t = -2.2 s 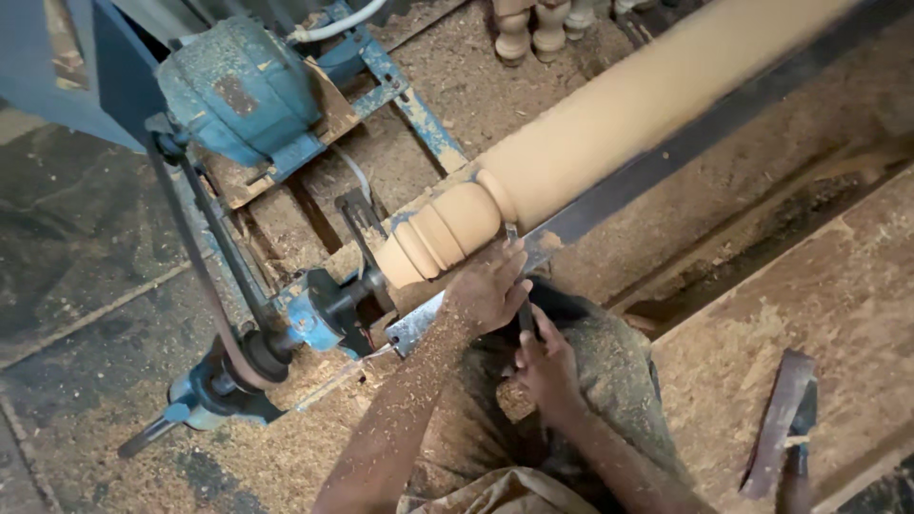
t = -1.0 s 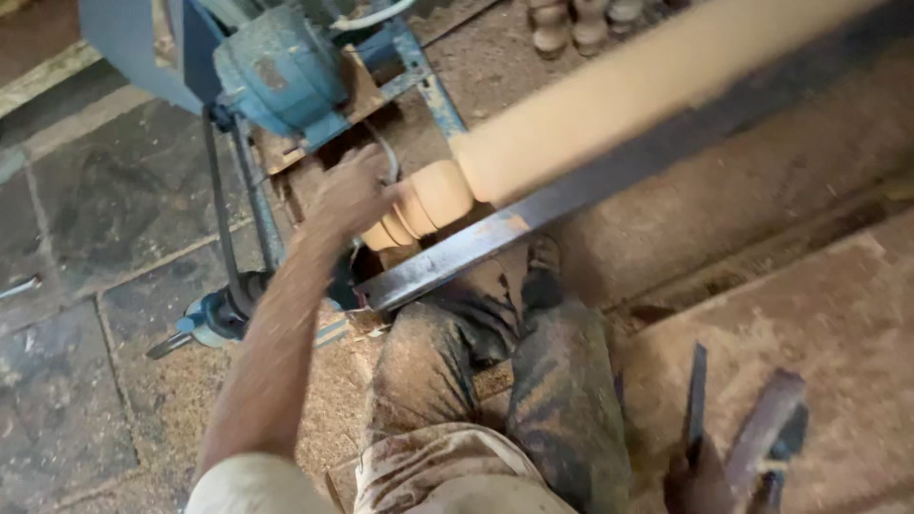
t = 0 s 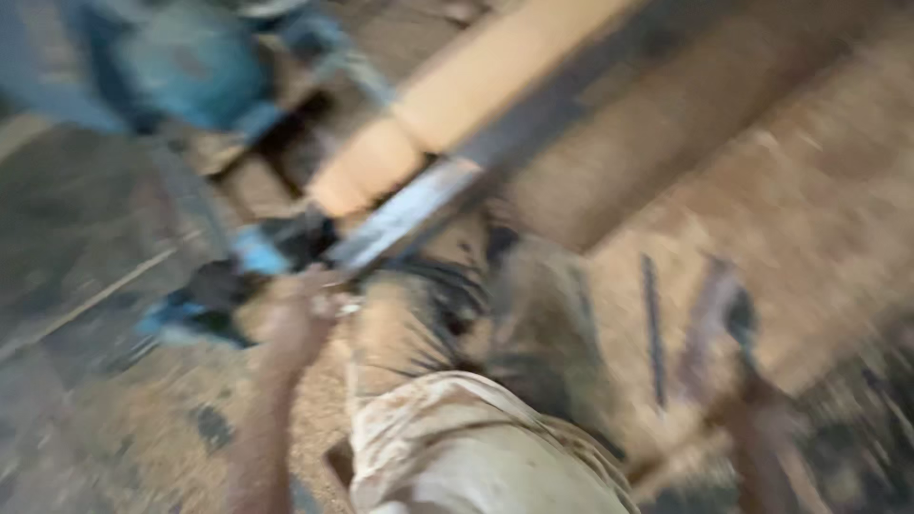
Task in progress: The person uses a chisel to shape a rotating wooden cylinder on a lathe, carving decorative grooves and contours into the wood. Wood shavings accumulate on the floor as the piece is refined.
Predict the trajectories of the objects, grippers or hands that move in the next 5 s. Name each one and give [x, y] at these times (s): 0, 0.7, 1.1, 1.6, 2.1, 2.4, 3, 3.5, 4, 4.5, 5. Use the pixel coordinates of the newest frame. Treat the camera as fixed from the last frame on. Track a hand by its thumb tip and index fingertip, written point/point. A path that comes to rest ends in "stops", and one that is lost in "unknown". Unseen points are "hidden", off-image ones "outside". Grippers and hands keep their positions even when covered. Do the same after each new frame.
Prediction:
wide flat chisel with wooden handle: [745, 350] [464, 247] [463, 243] [468, 234] [485, 215] [491, 208] [480, 204] [470, 222] [463, 235] [447, 246] [467, 234]
left hand: [334, 297]/[321, 273] [433, 241]/[450, 207] [408, 217]/[417, 190] [404, 206]/[433, 189] [409, 196]/[436, 183] [400, 186]/[431, 174] [375, 196]/[405, 163] [427, 224]/[438, 186] [419, 222]/[432, 184] [423, 221]/[423, 191] [423, 226]/[436, 194]
right hand: [647, 367]/[662, 356] [460, 283]/[468, 288] [461, 276]/[464, 261] [474, 270]/[476, 254] [502, 247]/[509, 226] [514, 233]/[516, 212] [512, 248]/[509, 220] [479, 261]/[483, 226] [466, 280]/[476, 241] [442, 292]/[458, 252] [470, 275]/[477, 240]

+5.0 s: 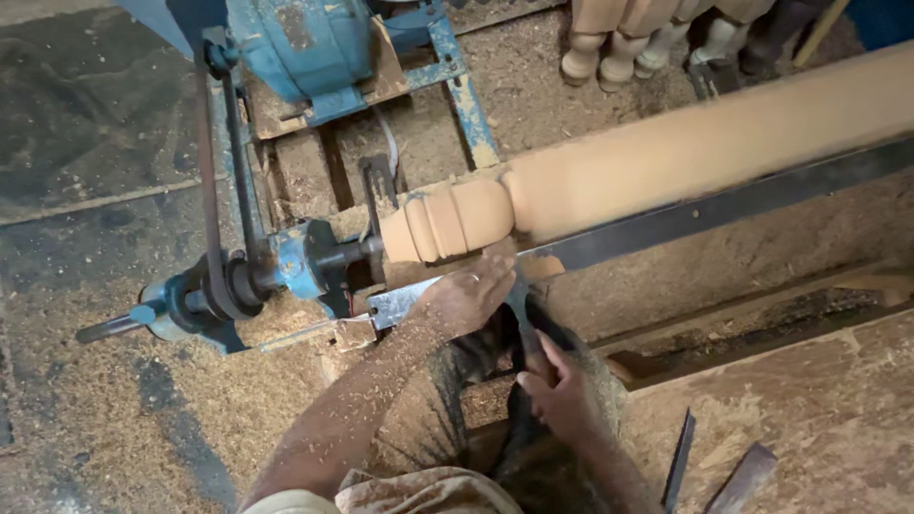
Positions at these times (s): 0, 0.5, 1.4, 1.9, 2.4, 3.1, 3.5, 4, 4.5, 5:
wide flat chisel with wooden handle: [524, 323] [569, 294] [550, 312] [531, 326] [507, 334] [486, 338] [652, 403] outside stops
long dark steel gouge: hidden hidden hidden hidden hidden hidden hidden [621, 488] [621, 488] [651, 444]
left hand: [481, 300]/[506, 272] [471, 263]/[504, 252] [491, 310]/[513, 277] [499, 309]/[508, 276] [496, 306]/[499, 274] [488, 288]/[487, 263] [502, 234]/[485, 190] [484, 257]/[473, 219] [328, 456]/[315, 419] [388, 392]/[392, 371]
right hand: [523, 378]/[534, 335] [578, 348]/[571, 303] [557, 374]/[561, 324] [529, 383]/[541, 333] [504, 387]/[523, 338] [483, 386]/[503, 338] [631, 451]/[632, 428] outside/[714, 512] outside [626, 482]/[619, 471]

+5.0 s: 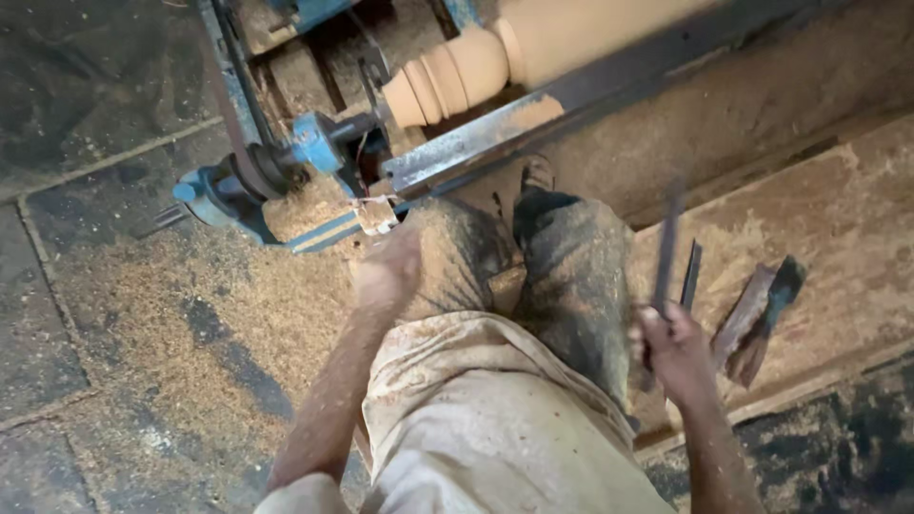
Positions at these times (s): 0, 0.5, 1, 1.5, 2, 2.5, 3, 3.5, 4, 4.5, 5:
long dark steel gouge: [664, 271] [518, 235] [534, 189] [525, 218] [531, 216] [536, 207] [538, 201] [540, 196] [511, 214] [528, 206] [538, 199]
left hand: [417, 245]/[418, 226] [497, 205]/[525, 185] [543, 226]/[535, 240] [497, 187]/[520, 161] [497, 184]/[521, 157] [493, 179]/[511, 159] [494, 180]/[514, 155] [485, 178]/[502, 155] [489, 186]/[506, 158] [494, 177]/[500, 150] [498, 164]/[492, 154]
right hand: [643, 316]/[637, 312] [526, 264]/[517, 268] [545, 279]/[539, 283] [538, 266]/[538, 247] [545, 261]/[548, 228] [558, 256]/[554, 223] [562, 246]/[558, 212] [569, 233]/[558, 204] [515, 264]/[520, 237] [551, 255]/[548, 222] [564, 237]/[559, 210]

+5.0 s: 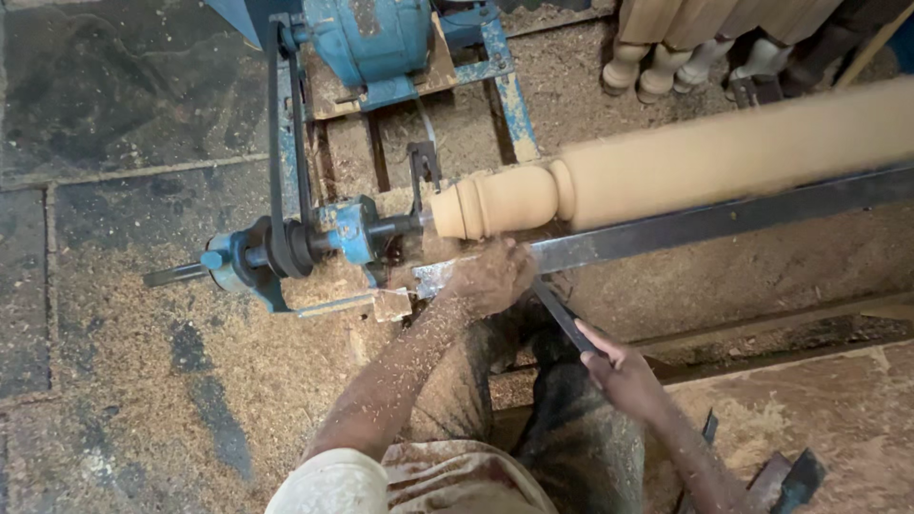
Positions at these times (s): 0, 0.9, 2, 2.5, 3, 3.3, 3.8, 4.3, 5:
long dark steel gouge: [564, 317] [530, 323] [557, 315] [571, 316] [536, 326] [548, 325] [568, 314] [590, 303] [562, 317]
left hand: [527, 268]/[521, 254] [517, 272]/[520, 256] [513, 276]/[525, 255] [513, 276]/[525, 253] [523, 274]/[535, 250] [519, 278]/[534, 258] [522, 270]/[529, 251] [549, 284]/[534, 250] [525, 266]/[533, 250]
right hand: [585, 360]/[582, 327] [535, 374]/[541, 344] [577, 364]/[576, 324] [590, 355]/[586, 322] [537, 374]/[547, 346] [555, 370]/[557, 335] [593, 359]/[588, 324] [621, 335]/[614, 306] [578, 356]/[577, 322]

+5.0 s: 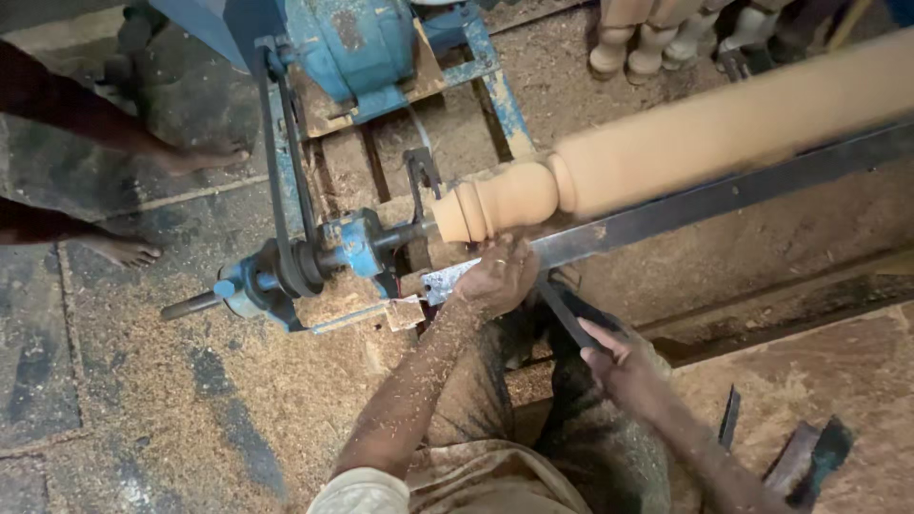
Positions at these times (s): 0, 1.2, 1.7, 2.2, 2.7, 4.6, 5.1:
left hand: [524, 266]/[531, 249] [546, 284]/[563, 264] [534, 287]/[552, 261] [531, 260]/[542, 254] [532, 281]/[557, 258] [529, 281]/[536, 255] [520, 271]/[535, 256]
right hand: [585, 352]/[581, 318] [557, 374]/[567, 343] [579, 373]/[578, 336] [605, 358]/[599, 317] [559, 370]/[561, 339] [613, 350]/[603, 318] [566, 373]/[566, 339]

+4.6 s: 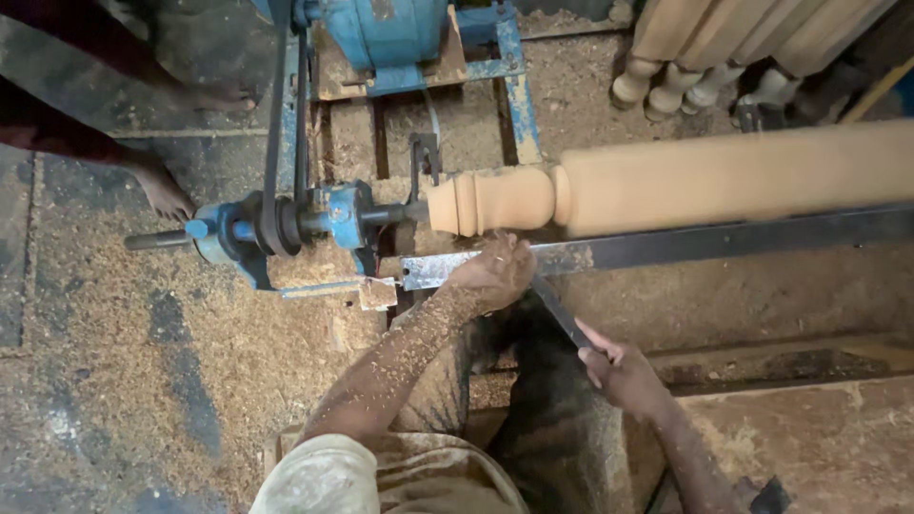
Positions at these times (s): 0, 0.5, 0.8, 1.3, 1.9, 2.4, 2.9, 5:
long dark steel gouge: [560, 310] [530, 321] [544, 323] [554, 314] [538, 327] [518, 330] [515, 324] [518, 315]
left hand: [515, 280]/[526, 256] [507, 271]/[524, 258] [511, 288]/[526, 265] [510, 278]/[525, 255] [500, 289]/[511, 268] [487, 285]/[508, 268] [483, 276]/[500, 256] [496, 288]/[519, 271]
right hand: [585, 359]/[581, 327] [536, 375]/[541, 342] [555, 373]/[558, 340] [574, 356]/[571, 324] [556, 366]/[556, 335] [524, 380]/[528, 346] [523, 371]/[527, 338] [524, 363]/[528, 333]

